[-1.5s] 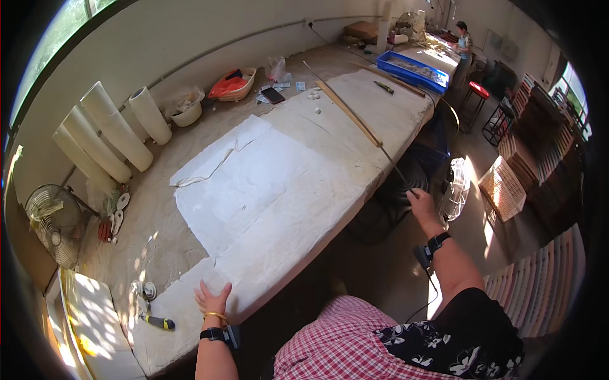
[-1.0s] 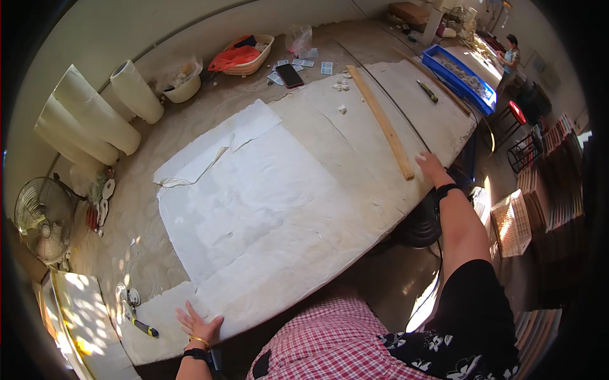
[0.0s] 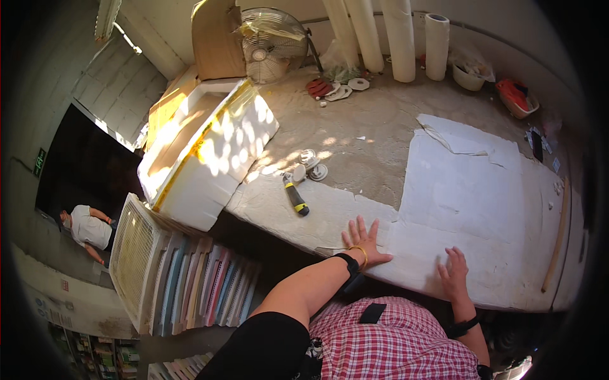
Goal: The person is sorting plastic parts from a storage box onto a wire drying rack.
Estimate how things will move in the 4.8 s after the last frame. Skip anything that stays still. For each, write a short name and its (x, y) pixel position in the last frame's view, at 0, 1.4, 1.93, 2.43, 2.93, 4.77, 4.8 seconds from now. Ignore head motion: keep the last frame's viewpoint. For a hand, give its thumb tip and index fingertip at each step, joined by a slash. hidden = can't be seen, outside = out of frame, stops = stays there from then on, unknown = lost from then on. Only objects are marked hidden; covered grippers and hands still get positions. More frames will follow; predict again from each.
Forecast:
flat brown cardboard sheet: (186, 133) (186, 133) (186, 133) (186, 133) (202, 156) (191, 100) (188, 101)
left hand: (390, 261)/(373, 220) (182, 243)/(175, 236) (154, 202)/(150, 196) (155, 207)/(155, 196) (161, 188)/(160, 185) (122, 162)/(137, 153) (120, 160)/(133, 152)
right hand: (439, 269)/(450, 250) (422, 250)/(437, 240) (240, 146)/(242, 145) (208, 131)/(215, 128) (279, 100)/(277, 99) (203, 32)/(200, 37) (200, 36)/(197, 41)

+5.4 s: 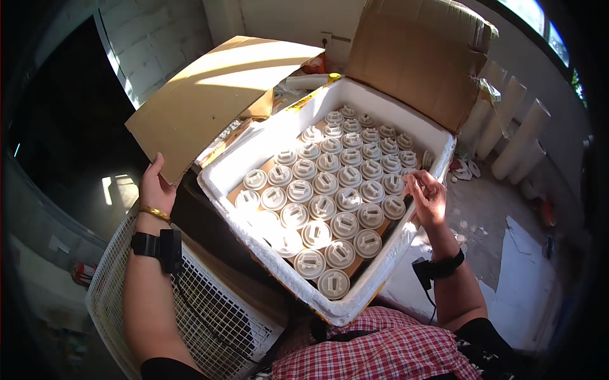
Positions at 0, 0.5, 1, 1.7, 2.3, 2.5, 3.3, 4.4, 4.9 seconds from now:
flat brown cardboard sheet: (214, 90) (235, 96) stops
white wire mesh tray: (190, 309) (190, 309) (190, 309) (173, 300) (186, 308) (185, 310) (378, 238) (459, 269) (385, 291)
left hand: (156, 151)/(164, 148) (181, 122)/(183, 126) (86, 299)/(87, 292) outside outside outside (205, 351)/(207, 329) (402, 276)/(392, 270) (365, 255)/(369, 235)
right hand: (411, 178)/(408, 181) (421, 174)/(414, 176) (425, 162)/(418, 164) (427, 194)/(409, 189) (239, 289)/(247, 280) (241, 290)/(251, 294) (488, 338)/(479, 332) (478, 328)/(490, 325) (484, 253)/(484, 244)

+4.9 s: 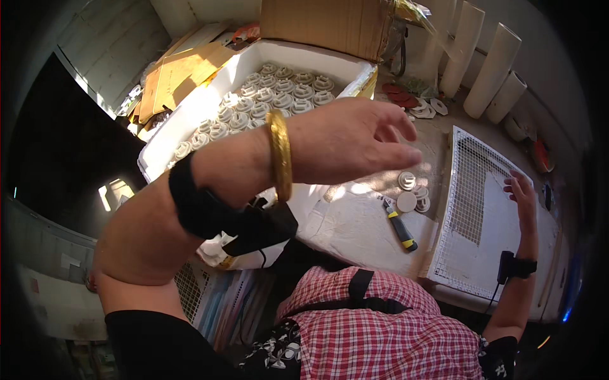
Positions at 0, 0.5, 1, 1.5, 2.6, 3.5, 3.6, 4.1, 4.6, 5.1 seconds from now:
bunch of round white parts: hidden (296, 147) (299, 150) (304, 150) (277, 167) (257, 196) (254, 195) (243, 178) (231, 187) (231, 189)
stack of round white parts: hidden (183, 168) (179, 174) (171, 154) (189, 180) (200, 204) (199, 204) (203, 188) hidden hidden
left hand: (417, 157)/(405, 143) (182, 174)/(181, 153) (175, 188)/(175, 169) (170, 162)/(161, 147) (188, 196)/(191, 189) (216, 199)/(216, 202) (216, 202)/(215, 204) (197, 164)/(212, 171) (214, 179)/(223, 189) (206, 177)/(224, 186)
right hand: (514, 180)/(510, 172) (339, 119)/(333, 109) (302, 152)/(307, 140) (307, 157)/(307, 135) (276, 182)/(282, 150) (246, 212)/(263, 188) (240, 209)/(256, 192) (225, 160)/(241, 187) (219, 165)/(225, 184) (213, 173)/(217, 188)

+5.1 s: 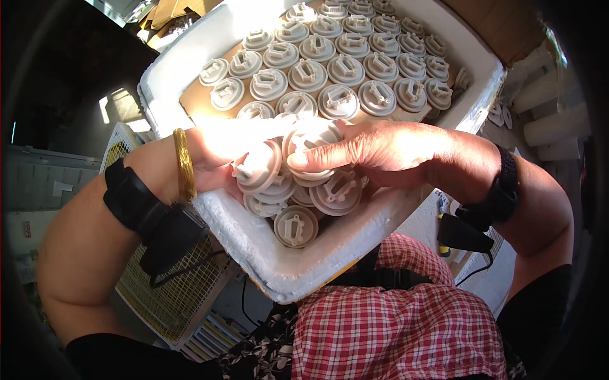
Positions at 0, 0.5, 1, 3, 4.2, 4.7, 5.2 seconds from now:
bunch of round white parts: (300, 163) (302, 168) (302, 166) (324, 175) hidden hidden (288, 80)
left hand: (256, 132)/(279, 143) (270, 148)/(286, 150) (262, 146)/(284, 135) (290, 125)/(320, 140) unknown
right hand: (299, 160)/(280, 161) (312, 147)/(303, 157) (327, 138)/(316, 151) (342, 192)/(302, 154) (395, 167)/(382, 146) (388, 160)/(378, 144) (285, 137)/(279, 99)

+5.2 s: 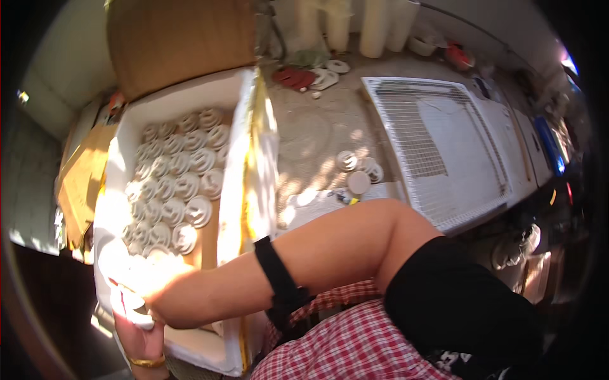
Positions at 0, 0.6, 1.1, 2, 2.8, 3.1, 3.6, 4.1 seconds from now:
bunch of round white parts: (133, 285) (338, 109) (454, 161) (460, 152) stops
pair of round white parts: (362, 177) (362, 177) (362, 177) (362, 177) hidden hidden (366, 175) (441, 169)
round white part: (347, 161) (347, 161) (347, 161) (347, 161) (347, 161) (347, 161) (347, 161) (352, 175)
right hand: (153, 302)/(141, 288) (349, 174)/(365, 74) (460, 171)/(458, 145) (389, 167)/(378, 131) (350, 156)/(335, 137) (358, 155)/(347, 139) (360, 178)/(362, 154) (434, 167)/(436, 150)

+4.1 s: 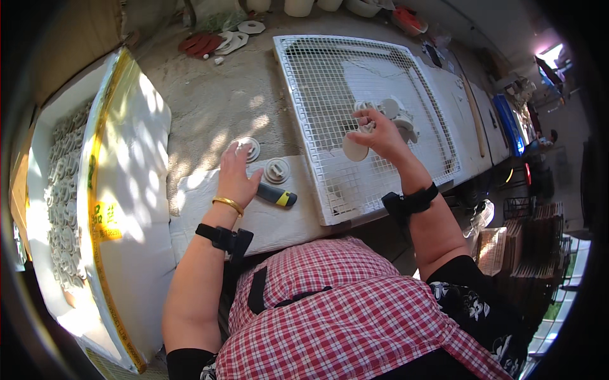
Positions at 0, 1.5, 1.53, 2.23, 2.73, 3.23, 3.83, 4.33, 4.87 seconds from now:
pair of round white parts: (359, 139) (374, 135) (374, 135) hidden hidden hidden hidden hidden hidden
round white part: (247, 149) (336, 155) (340, 155) hidden hidden hidden hidden hidden hidden
round white part: (277, 171) (381, 163) (383, 162) hidden hidden hidden hidden hidden hidden
small stack of round white parts: hidden hidden hidden hidden (78, 297) (85, 280) (70, 276) (79, 284) (59, 269)
small stack of round white parts: hidden hidden hidden hidden (63, 228) (97, 203) (80, 228) (100, 244) (73, 210)
left hand: (258, 171)/(249, 147) (341, 166)/(335, 145) (347, 164)/(340, 143) (195, 312)/(171, 259) (82, 305)/(66, 287) (93, 284)/(87, 273) (76, 285)/(63, 269) (88, 292)/(78, 277) (70, 279)/(57, 267)
right hand: (349, 136)/(355, 115) (379, 175)/(381, 150) (381, 175)/(384, 150) (307, 165)/(287, 143) (79, 234)/(63, 230) (105, 211)/(90, 196) (89, 237)/(76, 220) (115, 248)/(91, 238) (86, 224)/(68, 205)

